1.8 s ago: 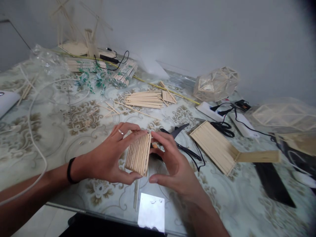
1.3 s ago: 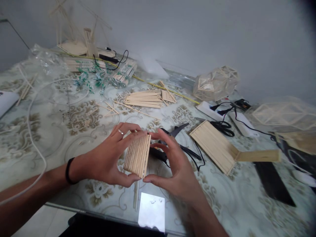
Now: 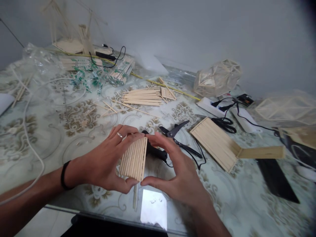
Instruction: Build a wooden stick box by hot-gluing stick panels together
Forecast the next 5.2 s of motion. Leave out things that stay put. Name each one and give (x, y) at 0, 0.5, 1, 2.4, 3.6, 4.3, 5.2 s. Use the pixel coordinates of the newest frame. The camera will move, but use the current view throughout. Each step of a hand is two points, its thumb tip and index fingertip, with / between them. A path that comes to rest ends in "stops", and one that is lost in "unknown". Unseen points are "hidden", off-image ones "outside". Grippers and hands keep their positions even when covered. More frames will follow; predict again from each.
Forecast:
wooden stick panel: (134, 159) (133, 160) (133, 161) (125, 142) (133, 147) (134, 149) (135, 154)
black hot glue gun: (154, 151) (154, 151) (154, 151) (148, 148) (171, 169) (171, 168) (172, 165)
left hand: (133, 177)/(148, 137) (132, 177)/(147, 139) (137, 184)/(148, 136) (134, 162)/(138, 124) (138, 177)/(139, 125) (137, 175)/(139, 126) (139, 185)/(142, 130)
right hand: (139, 179)/(153, 131) (138, 177)/(148, 134) (139, 179)/(154, 133) (155, 155)/(149, 145) (150, 182)/(151, 172) (153, 180)/(152, 158) (154, 175)/(153, 155)

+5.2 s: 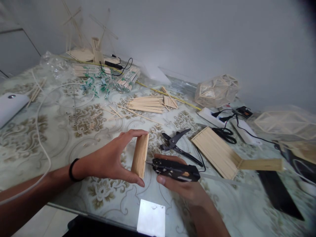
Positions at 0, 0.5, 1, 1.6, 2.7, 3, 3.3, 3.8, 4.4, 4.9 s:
wooden stick panel: (140, 157) (140, 159) (141, 161) (142, 164) (142, 168) (143, 168) (143, 168) (143, 169) (139, 157) (119, 114)
black hot glue gun: (175, 170) (176, 169) (178, 167) (179, 166) (182, 162) (182, 161) (183, 160) (183, 161) (177, 154) (151, 150)
left hand: (143, 187)/(148, 135) (143, 187)/(148, 136) (142, 191)/(150, 137) (142, 194)/(152, 140) (140, 197)/(153, 142) (140, 198)/(156, 143) (139, 197)/(155, 143) (140, 198)/(155, 144) (139, 180)/(150, 136) (129, 128)/(121, 101)
right hand: (157, 179)/(157, 159) (157, 175)/(156, 156) (156, 173)/(156, 156) (159, 170)/(158, 154) unknown

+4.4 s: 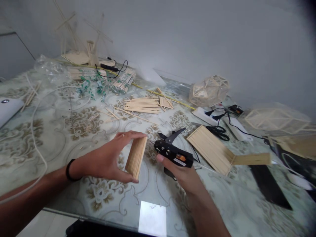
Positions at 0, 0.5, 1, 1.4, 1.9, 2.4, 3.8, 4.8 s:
wooden stick panel: (136, 157) (116, 116) (98, 100) (97, 99) (114, 116) (135, 156) (145, 160) (148, 166)
black hot glue gun: (174, 153) (144, 153) (162, 157) stops
thin wooden stick: hidden hidden hidden (122, 110) (139, 118) (159, 151) (162, 165) (160, 167)
left hand: (137, 180)/(146, 137) (126, 130)/(117, 103) (108, 105)/(95, 88) (107, 105)/(94, 88) (124, 131)/(115, 100) (137, 178)/(147, 137) (147, 183)/(160, 140) (148, 187)/(162, 144)
right hand: (156, 154)/(156, 151) (154, 147)/(153, 145) (126, 114)/(128, 109) (120, 114)/(123, 109) (139, 118)/(138, 117) (155, 159)/(156, 137) (148, 193)/(175, 138) (149, 200)/(171, 141)

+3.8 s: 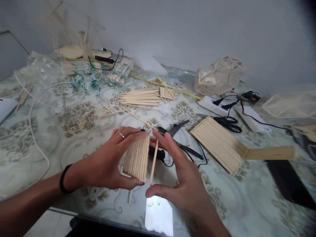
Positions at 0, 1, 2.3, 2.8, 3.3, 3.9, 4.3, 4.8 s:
wooden stick panel: (137, 157) (139, 164) (135, 166) (134, 165) (135, 165) (134, 166) (133, 164) (121, 133)
black hot glue gun: (159, 153) (159, 153) (159, 153) (159, 153) (159, 153) (159, 153) (159, 153) (146, 146)
thin wooden stick: (154, 163) (151, 165) (148, 168) (147, 166) (147, 166) (146, 167) (146, 164) hidden
left hand: (140, 182)/(152, 135) (141, 186)/(155, 139) (137, 188)/(153, 144) (136, 186)/(152, 141) (139, 187)/(152, 145) (136, 186)/(151, 145) (136, 184)/(149, 143) (133, 147)/(125, 116)
right hand: (140, 192)/(167, 131) (139, 201)/(162, 136) (141, 192)/(159, 139) (143, 193)/(156, 139) (143, 188)/(156, 141) (140, 188)/(153, 143) (140, 189)/(152, 140) (149, 154)/(146, 143)

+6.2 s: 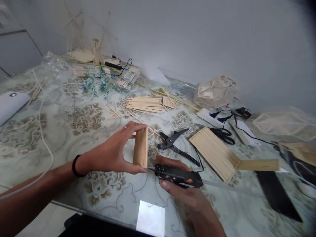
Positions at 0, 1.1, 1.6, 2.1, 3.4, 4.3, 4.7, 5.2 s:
wooden stick panel: (141, 148) (143, 156) (144, 161) (145, 165) (146, 170) (147, 173) (144, 161) (138, 136)
black hot glue gun: (178, 176) (179, 174) (182, 172) (184, 171) (187, 169) (189, 165) (180, 161) (152, 159)
left hand: (147, 174)/(152, 128) (146, 183)/(157, 133) (145, 188)/(160, 138) (145, 193)/(161, 140) (143, 199)/(164, 144) (143, 203)/(167, 146) (143, 191)/(160, 139) (148, 162)/(142, 119)
right hand: (157, 180)/(154, 177) (160, 177)/(156, 163) (162, 176)/(161, 159) (165, 173)/(162, 158) (167, 169)/(164, 156) (169, 166)/(167, 158) (161, 159)/(162, 161) (156, 162)/(153, 152)

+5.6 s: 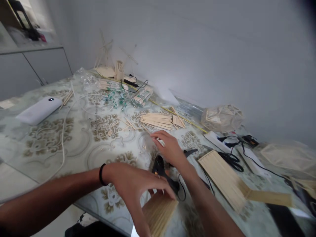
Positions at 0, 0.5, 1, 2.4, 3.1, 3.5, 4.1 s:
wooden stick panel: (159, 214) (126, 216) (157, 161) (160, 172) (161, 177) (161, 180) (161, 180)
thin wooden stick: hidden (132, 123) (189, 139) (178, 182) (176, 183) stops
left hand: outside/(173, 208) (94, 235)/(131, 228) (164, 188)/(167, 144) (158, 192)/(178, 157) (157, 197)/(182, 161) (156, 200)/(182, 163) (158, 202)/(181, 164)
right hand: (154, 138)/(148, 138) (133, 124)/(134, 119) (198, 154)/(195, 146) (185, 165)/(184, 165) (181, 166)/(183, 164) (179, 164)/(180, 165) (180, 167)/(178, 164)

